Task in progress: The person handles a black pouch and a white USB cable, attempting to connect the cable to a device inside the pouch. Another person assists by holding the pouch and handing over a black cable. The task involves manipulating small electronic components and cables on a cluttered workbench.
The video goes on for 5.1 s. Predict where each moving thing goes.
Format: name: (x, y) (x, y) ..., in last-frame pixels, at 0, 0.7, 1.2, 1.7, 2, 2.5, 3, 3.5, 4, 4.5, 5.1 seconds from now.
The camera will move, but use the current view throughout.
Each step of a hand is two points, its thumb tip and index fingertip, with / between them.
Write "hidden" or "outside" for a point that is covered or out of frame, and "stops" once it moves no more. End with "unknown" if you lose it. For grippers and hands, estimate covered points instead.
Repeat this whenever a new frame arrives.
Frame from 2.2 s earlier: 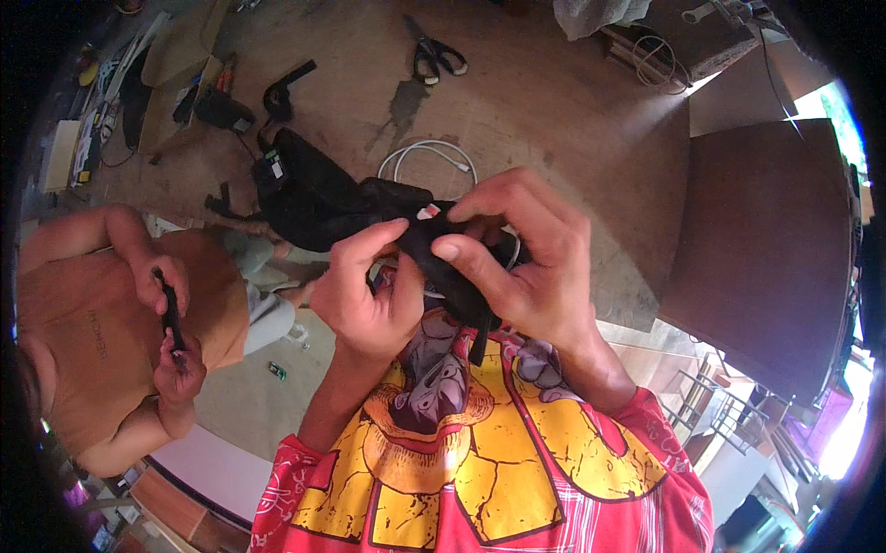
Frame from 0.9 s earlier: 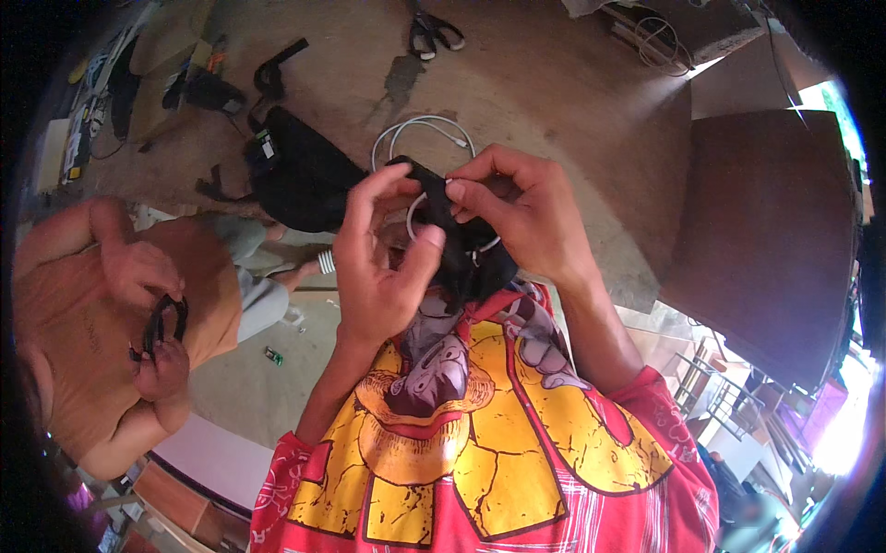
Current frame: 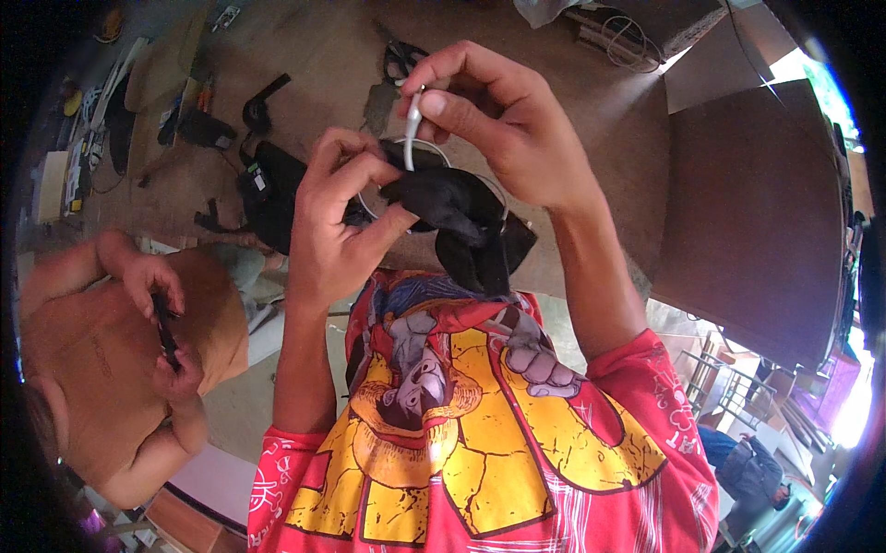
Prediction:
black fabric pouch: (464, 221) (467, 222) (479, 228) (486, 238) (487, 264) (508, 263) (508, 265) (516, 272) (506, 285) (490, 285) (499, 297)
white USB cable: (411, 149) (442, 167) (426, 189) (425, 201) (423, 193) (432, 204) (422, 205) (438, 211) (462, 209) (458, 202) (455, 208)
left hand: (407, 200)/(391, 177) (400, 202)/(381, 205) (403, 228)/(397, 247) (424, 242)/(411, 267) (457, 247)/(439, 269) (470, 271)/(479, 264) (464, 252)/(472, 256) (474, 279)/(474, 272) (394, 273)/(377, 276) (404, 269)/(385, 281) (452, 282)/(427, 279)
right hand: (422, 102)/(409, 82) (511, 189)/(515, 164) (524, 199)/(514, 156) (532, 190)/(525, 172) (492, 241)/(477, 217) (519, 240)/(526, 242) (552, 261)/(555, 258) (553, 282)/(546, 262) (572, 261)/(570, 236) (557, 230)/(556, 234) (529, 235)/(523, 250)

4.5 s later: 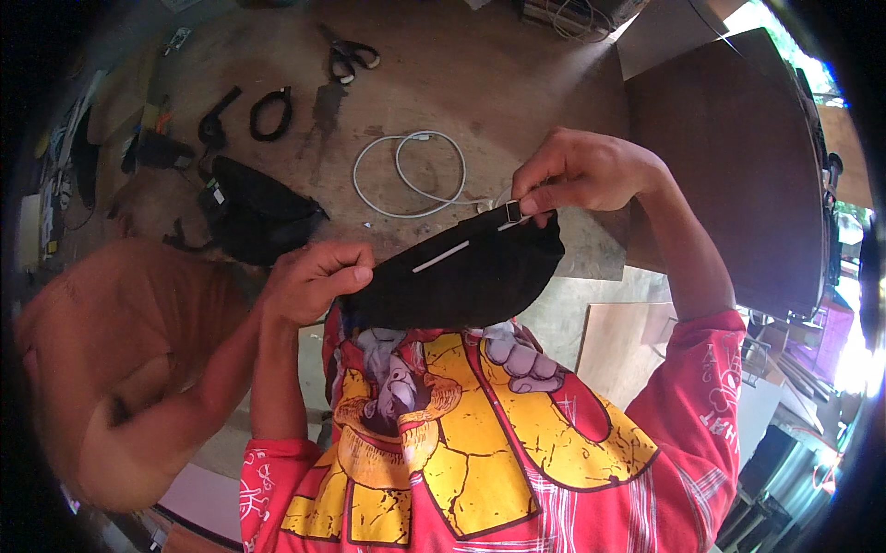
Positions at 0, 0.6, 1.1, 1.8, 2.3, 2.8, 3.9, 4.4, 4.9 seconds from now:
black fabric pouch: (460, 276) (471, 287) (444, 276) (450, 290) (429, 286) (435, 288) (398, 224) (430, 273) (431, 268)
white USB cable: (415, 194) (412, 200) (403, 199) (412, 212) (406, 208) (411, 211) (452, 229) (416, 205) (404, 202)
left hand: (368, 270)/(352, 286) (418, 278)/(393, 278) (414, 295)/(403, 266) (413, 305)/(420, 285) (408, 256)/(413, 265) (410, 287)/(418, 271) (381, 297)/(393, 272) (409, 292)/(393, 298) (365, 272)/(371, 288)
right hand: (523, 210)/(523, 215) (494, 219)/(491, 236) (424, 272)/(426, 287) (457, 262)/(446, 264) (459, 253)/(451, 259) (463, 246)/(450, 257) (463, 258)/(470, 248) (437, 287)/(442, 280) (492, 258)/(469, 254)

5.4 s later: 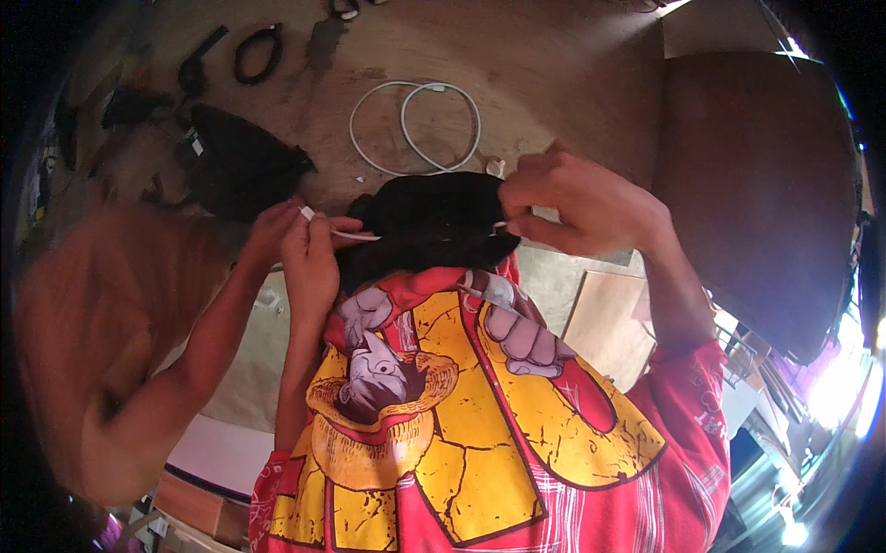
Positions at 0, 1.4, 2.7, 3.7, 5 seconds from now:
black fabric pouch: (429, 221) (456, 213) (443, 219) (466, 191) (478, 189)
white USB cable: (413, 145) (420, 111) (436, 110) (384, 98) (424, 93)
left hand: (320, 214)/(339, 224) (409, 178)/(407, 165) (401, 171)/(422, 162) (430, 169)/(419, 165) (427, 153)/(428, 155)
right hand: (520, 227)/(527, 217) (484, 196)/(462, 194) (449, 177)/(432, 174) (486, 150)/(455, 156) (460, 158)/(448, 160)

